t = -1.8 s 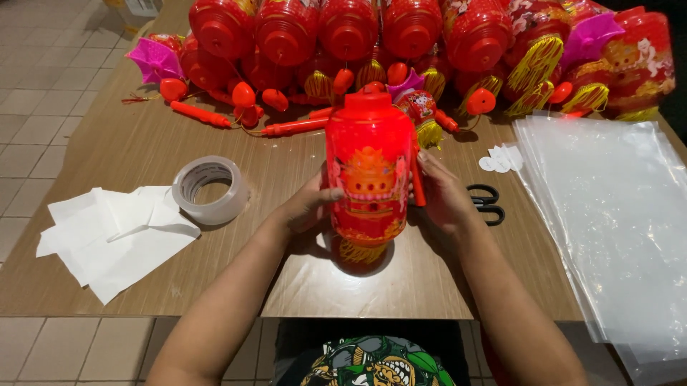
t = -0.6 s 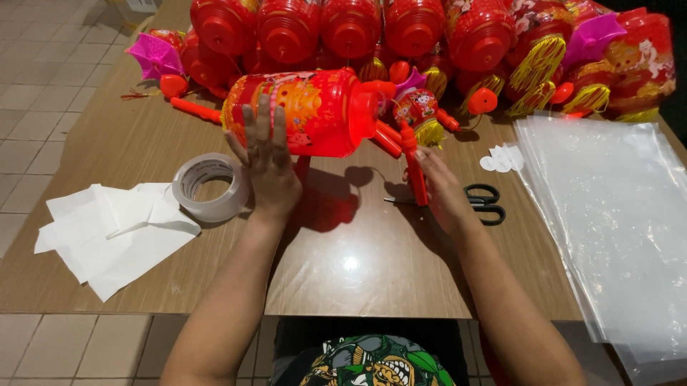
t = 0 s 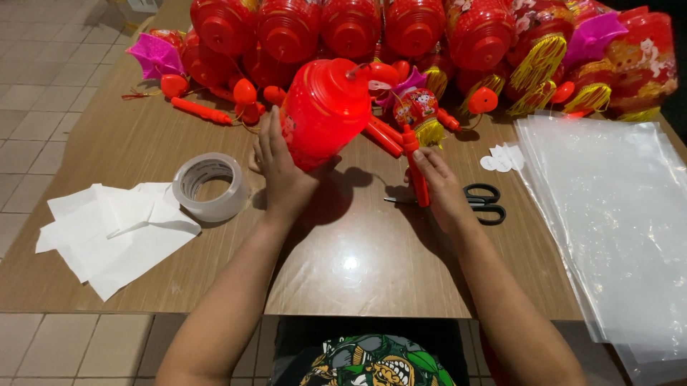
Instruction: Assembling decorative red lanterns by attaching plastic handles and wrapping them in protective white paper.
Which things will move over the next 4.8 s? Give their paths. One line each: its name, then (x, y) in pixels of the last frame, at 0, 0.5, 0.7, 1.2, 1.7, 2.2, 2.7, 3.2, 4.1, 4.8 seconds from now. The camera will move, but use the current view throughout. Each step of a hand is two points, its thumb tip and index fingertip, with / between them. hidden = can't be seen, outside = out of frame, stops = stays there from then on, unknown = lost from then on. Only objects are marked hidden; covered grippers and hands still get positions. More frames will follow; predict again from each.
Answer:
red printed lantern with gold tassel: (322, 113) (329, 130) (325, 119) (308, 143) (290, 134) stops
red plastic handle tube: (419, 179) (423, 175) (419, 178) (431, 186) (397, 203) (383, 210) (379, 203) (378, 203) (380, 191) (378, 192)
red handle cap on string: (410, 140) (418, 135) (415, 136) (427, 143) (375, 182) (361, 204) (353, 194) (350, 191) stops
red heart-shaped plastic ornament: (381, 75) (379, 79) (384, 90) (405, 141) (372, 147) (356, 168) stops
left hand: (340, 156)/(274, 106) (338, 153)/(294, 114) (333, 159)/(284, 107) (301, 184)/(306, 123) (347, 176)/(346, 141) (368, 216)/(366, 204) (363, 197)/(350, 202) (360, 193)/(348, 200) (356, 177)/(342, 198) (367, 198)/(359, 188)
right hand: (418, 153)/(408, 150) (424, 150)/(416, 140) (423, 151)/(411, 145) (423, 151)/(415, 166) (379, 203)/(380, 201) (375, 220)/(362, 213) (369, 214)/(363, 205) (372, 208)/(365, 206) (370, 200)/(371, 181) (372, 200)/(369, 183)

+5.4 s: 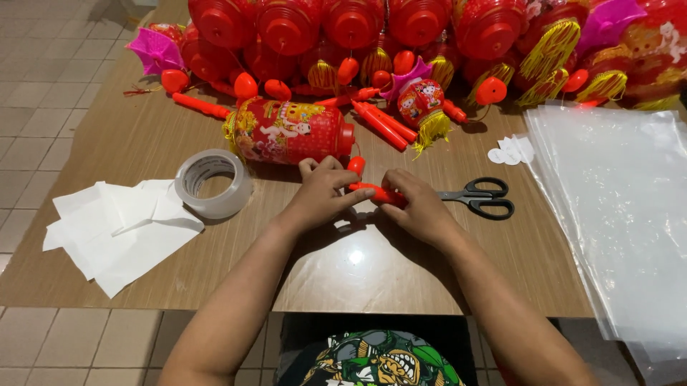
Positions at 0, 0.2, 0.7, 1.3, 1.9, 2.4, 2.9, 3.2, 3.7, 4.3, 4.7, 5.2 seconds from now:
red plastic handle tube: (386, 196) (384, 195) (380, 192) (401, 174) (399, 177) (395, 181) (393, 185) (398, 179) (398, 201) (468, 157) (465, 160) (418, 175)
red handle cap on string: (357, 188) (358, 187) (355, 185) (337, 167) (389, 222) stops
blue and white AA battery: hidden hidden hidden (383, 170) (382, 175) (377, 180) (375, 179) (374, 178) (376, 198) (408, 183) (430, 174) (456, 162)
left hand: (371, 193)/(356, 193) (370, 204)/(370, 180) (370, 189)/(351, 192) (349, 164)/(337, 181) (377, 199)/(371, 177) (371, 187)/(369, 179) (377, 194)/(374, 185) (371, 186)/(368, 176) (380, 199)/(373, 193) (374, 192)/(374, 179) (373, 193)/(374, 181) (377, 190)/(375, 173)
right hand: (383, 207)/(383, 191) (383, 207)/(380, 189) (371, 199)/(361, 183) (387, 182)/(385, 162) (391, 187)/(386, 166) (388, 195)/(380, 172) (384, 199)/(377, 177) (389, 192)/(382, 169) (371, 211)/(371, 191) (452, 163)/(456, 149) (448, 167)/(454, 152) (418, 190)/(422, 165)

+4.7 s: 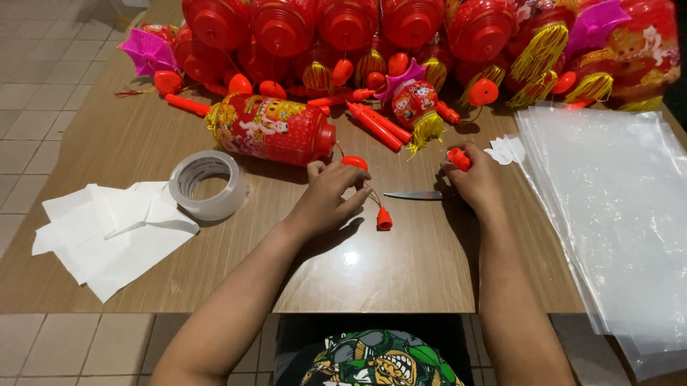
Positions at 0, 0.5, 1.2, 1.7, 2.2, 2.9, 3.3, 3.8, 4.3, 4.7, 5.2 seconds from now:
red plastic handle tube: (459, 160) (415, 174) (402, 169) (383, 182) (354, 189) (372, 159) (405, 138) (385, 151) (374, 159) (386, 153) (386, 153)
blue and white AA battery: (427, 172) (453, 160) stops
blue and white AA battery: hidden hidden hidden hidden hidden hidden (340, 170) (347, 169) (349, 170) (356, 178) (434, 131)
left hand: (370, 193)/(371, 180) (374, 190)/(372, 172) (369, 181)/(378, 184) (365, 174)/(387, 198) (343, 163)/(373, 192) (353, 161)/(368, 186) (338, 153)/(348, 161) (355, 168)/(344, 156) (355, 171)/(343, 152) (373, 183)/(357, 164) (362, 171)/(357, 161)
right hand: (443, 166)/(449, 152) (415, 189)/(418, 165) (412, 166)/(412, 151) (384, 181)/(382, 158) (346, 193)/(349, 168) (368, 160)/(372, 139) (416, 134)/(421, 140) (382, 168)/(384, 144) (374, 168)/(379, 151) (362, 201)/(357, 164) (419, 144)/(432, 120)

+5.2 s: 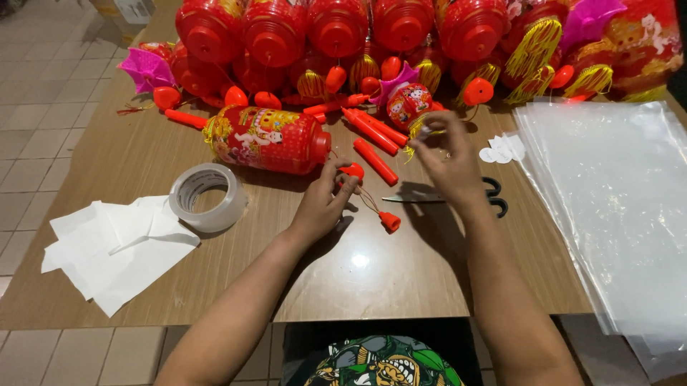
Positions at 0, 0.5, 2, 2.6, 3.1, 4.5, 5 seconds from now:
red plastic handle tube: (376, 162) (376, 162) (378, 159) (388, 150) (380, 169) (365, 177) (363, 176)
red handle cap on string: (390, 222) (390, 222) (391, 221) (350, 176) (345, 173) (338, 173) (336, 172)
blue and white AA battery: (425, 134) (461, 149) (455, 152) stops
left hand: (356, 176)/(351, 167) (360, 185)/(358, 175) (386, 234)/(394, 215) (357, 187)/(350, 169) (348, 174)/(353, 164) (347, 179)/(349, 165) (342, 174)/(343, 168)
right hand: (411, 147)/(423, 123) (452, 159)/(457, 136) (393, 157)/(399, 144) (402, 173)/(392, 150) (383, 179)/(377, 161) (382, 181)/(380, 182) (381, 173)/(382, 186)

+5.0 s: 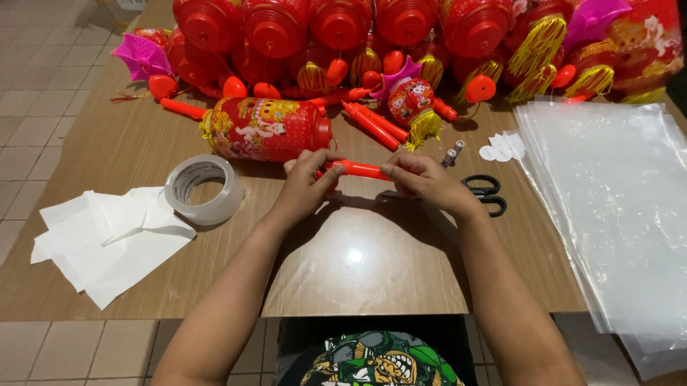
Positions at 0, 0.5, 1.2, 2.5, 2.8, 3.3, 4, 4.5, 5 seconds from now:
red printed lantern with gold tassel: (267, 130) (267, 130) (267, 130) (267, 130) (273, 139) (343, 159) (336, 184) (334, 188) (325, 191)
red plastic handle tube: (368, 170) (365, 168) (374, 172) (372, 183) (433, 161) (477, 155) (376, 183) (366, 173) hidden
red handle cap on string: (336, 166) (329, 165) (332, 165) (339, 173) (403, 139) (497, 121) (370, 144) hidden hidden
red heart-shaped plastic ornament: hidden hidden hidden (325, 169) (334, 151) (401, 132) hidden hidden hidden
left hand: (343, 169)/(344, 162) (338, 161)/(337, 161) (343, 164)/(339, 160) (350, 168)/(340, 152) (332, 175)/(303, 119) (357, 201)/(329, 137) (320, 136)/(315, 143) (314, 141)/(297, 144) (178, 173)/(170, 161)
right hand: (382, 168)/(384, 182) (382, 170)/(381, 176) (385, 162)/(379, 156) (382, 189)/(368, 193) (438, 157)/(419, 151) (497, 158)/(456, 148) (371, 189)/(373, 166) (369, 191)/(369, 168) (308, 239)/(298, 202)

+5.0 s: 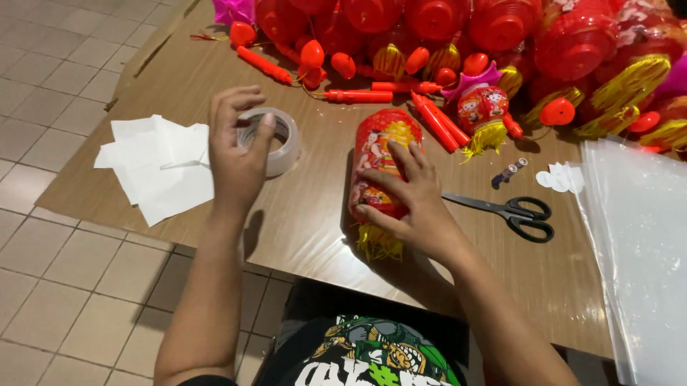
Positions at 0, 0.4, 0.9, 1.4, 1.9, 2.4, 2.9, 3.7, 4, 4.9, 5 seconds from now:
red printed lantern with gold tassel: (386, 172) (393, 194) (392, 197) (428, 218) (434, 214) (398, 190) (420, 209) (411, 194) (423, 207) (420, 202) (407, 192)
white tissue paper sheet: (170, 168) (164, 164) (160, 125) (366, 139) (418, 188) (417, 223) (393, 188) (422, 226) (396, 175) (411, 195) (423, 219)
left hand: (269, 114)/(264, 101) (208, 171)/(208, 155) (121, 72)/(135, 61) (427, 179)/(440, 165) (440, 217)/(452, 187) (460, 238)/(457, 211) (430, 189)/(434, 171) (449, 237)/(464, 217) (424, 165)/(432, 159) (444, 190)/(447, 179) (458, 216)/(459, 205)
right hand: (362, 212)/(362, 174) (393, 253)/(378, 221) (393, 243)/(381, 224) (404, 238)/(442, 157) (413, 259)/(465, 199) (406, 268)/(460, 216) (408, 264)/(466, 213) (413, 269)/(469, 222) (412, 270)/(465, 221) (417, 280)/(460, 220) (410, 273)/(463, 222)

